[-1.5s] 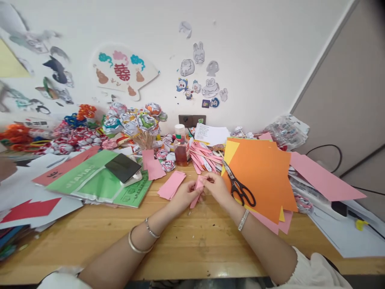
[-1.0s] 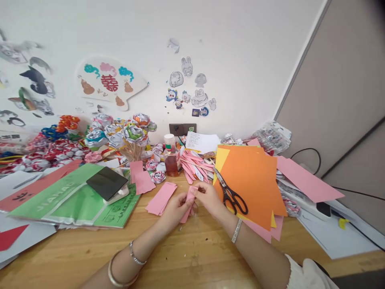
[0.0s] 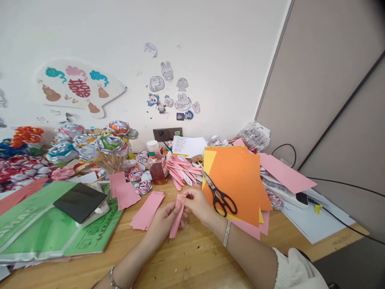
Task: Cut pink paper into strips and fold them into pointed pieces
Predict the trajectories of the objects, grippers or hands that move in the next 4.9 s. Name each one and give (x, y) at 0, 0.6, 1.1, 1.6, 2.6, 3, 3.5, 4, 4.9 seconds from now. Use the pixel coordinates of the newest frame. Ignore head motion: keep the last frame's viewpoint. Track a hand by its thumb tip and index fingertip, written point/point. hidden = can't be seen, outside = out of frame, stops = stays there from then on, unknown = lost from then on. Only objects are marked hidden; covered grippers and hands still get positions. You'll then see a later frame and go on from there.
pink paper strip: (177, 215) (179, 213) (178, 212) (178, 213) (178, 216) (180, 217) (182, 213) (183, 209) (185, 194)
left hand: (183, 204)/(187, 215) (188, 206)/(187, 213) (186, 206)/(186, 212) (190, 209)/(185, 213) (187, 205)/(186, 214) (187, 208)/(187, 216) (190, 215)/(188, 217) (190, 226)/(184, 224) (186, 205)/(182, 214)
right hand: (178, 196)/(180, 203) (180, 197)/(182, 201) (180, 197)/(182, 199) (179, 197)/(183, 199) (179, 196)/(181, 203) (181, 196)/(182, 201) (183, 193)/(184, 197) (185, 191)/(186, 194) (180, 198)/(181, 199)

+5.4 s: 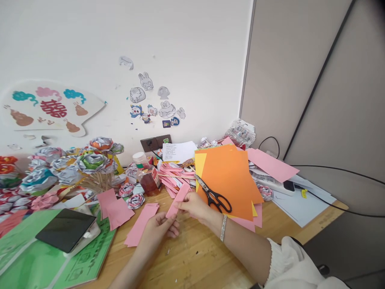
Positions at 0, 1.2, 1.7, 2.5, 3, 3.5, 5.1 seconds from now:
pink paper strip: (177, 202) (176, 204) (176, 207) (176, 215) (173, 222) (170, 227) (176, 216)
left hand: (179, 214)/(176, 222) (177, 211)/(174, 221) (181, 217)/(177, 222) (184, 219)/(181, 226) (181, 215)/(178, 230) (179, 215)/(179, 226) (186, 228)/(177, 233)
right hand: (173, 205)/(175, 206) (171, 211)/(176, 208) (173, 214)/(176, 211) (175, 212)/(178, 214) (174, 205)/(183, 217) (173, 204)/(183, 222) (178, 193)/(186, 203)

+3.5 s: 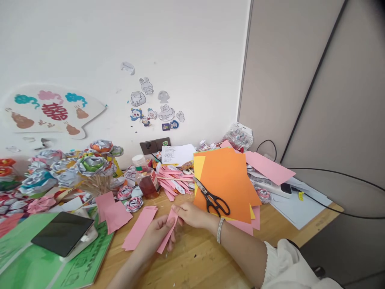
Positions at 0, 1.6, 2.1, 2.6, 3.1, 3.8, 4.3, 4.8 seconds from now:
pink paper strip: (168, 230) (175, 219) (170, 230) (171, 221) (170, 221) (164, 230) (163, 230) (166, 232)
left hand: (177, 217)/(178, 229) (184, 231)/(176, 236) (172, 213)/(181, 230) (174, 214)/(175, 219) (174, 213)/(174, 224) (169, 216)/(171, 212) (169, 212)/(168, 222) (170, 212)/(170, 223)
right hand: (172, 207)/(181, 224) (177, 195)/(185, 206) (171, 208)/(180, 216) (169, 204)/(170, 213) (172, 200)/(174, 212) (165, 215)/(165, 211) (168, 206)/(170, 215) (166, 215)/(169, 211)

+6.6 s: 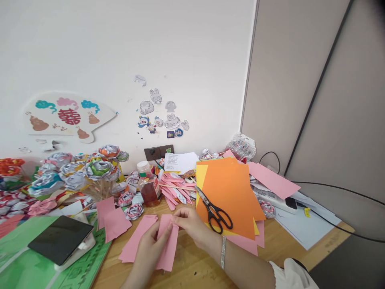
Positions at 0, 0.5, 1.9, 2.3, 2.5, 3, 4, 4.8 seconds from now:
pink paper strip: (168, 243) (167, 244) (166, 247) (167, 247) (167, 249) (170, 246) (178, 242) (175, 238)
left hand: (173, 224)/(169, 235) (170, 225)/(167, 237) (169, 223)/(168, 235) (172, 226)/(166, 239) (173, 226)/(167, 239) (161, 217)/(170, 229) (171, 221)/(174, 230) unknown
right hand: (171, 219)/(174, 222) (171, 221)/(174, 223) (167, 224)/(168, 223) (171, 221)/(169, 222) (172, 220)/(170, 223) (174, 223)/(166, 220) (172, 223)/(171, 224) (169, 225)/(169, 223)

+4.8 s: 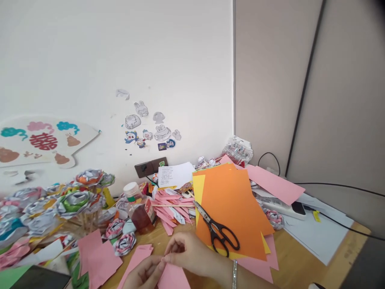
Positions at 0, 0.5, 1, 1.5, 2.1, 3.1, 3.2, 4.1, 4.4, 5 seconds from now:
pink paper strip: (173, 278) (175, 279) (180, 273) (180, 274) (180, 279) (174, 283) (176, 278) (168, 270) (162, 266) (163, 273)
right hand: (165, 261)/(165, 258) (165, 266)/(171, 262) (170, 254)/(175, 257) (170, 255)/(176, 256) (169, 258)/(178, 260) (169, 256)/(181, 261) (170, 254)/(183, 259) (172, 249)/(168, 248) (168, 247)/(173, 260) (167, 252)/(170, 258)

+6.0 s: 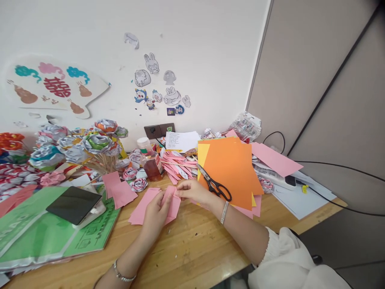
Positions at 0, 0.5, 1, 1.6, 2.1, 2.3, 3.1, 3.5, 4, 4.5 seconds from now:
pink paper strip: (172, 205) (171, 206) (174, 205) (174, 206) (173, 208) (172, 209) (177, 212) stops
left hand: (171, 194)/(171, 202) (174, 194)/(173, 200) (176, 194)/(178, 198) (177, 194)/(177, 199) (177, 195)/(176, 201) (177, 195)/(177, 198) (174, 200)/(173, 200) (175, 199)/(174, 206) (173, 199)/(171, 208) (173, 197)/(169, 206)
right hand: (173, 194)/(175, 194) (173, 194)/(176, 194) (176, 191)/(179, 194) (176, 190)/(179, 195) (176, 191)/(177, 195) (175, 194)/(175, 194) (175, 199)/(170, 184) (174, 196)/(180, 203) (172, 199)/(178, 204) (173, 200)/(176, 203)

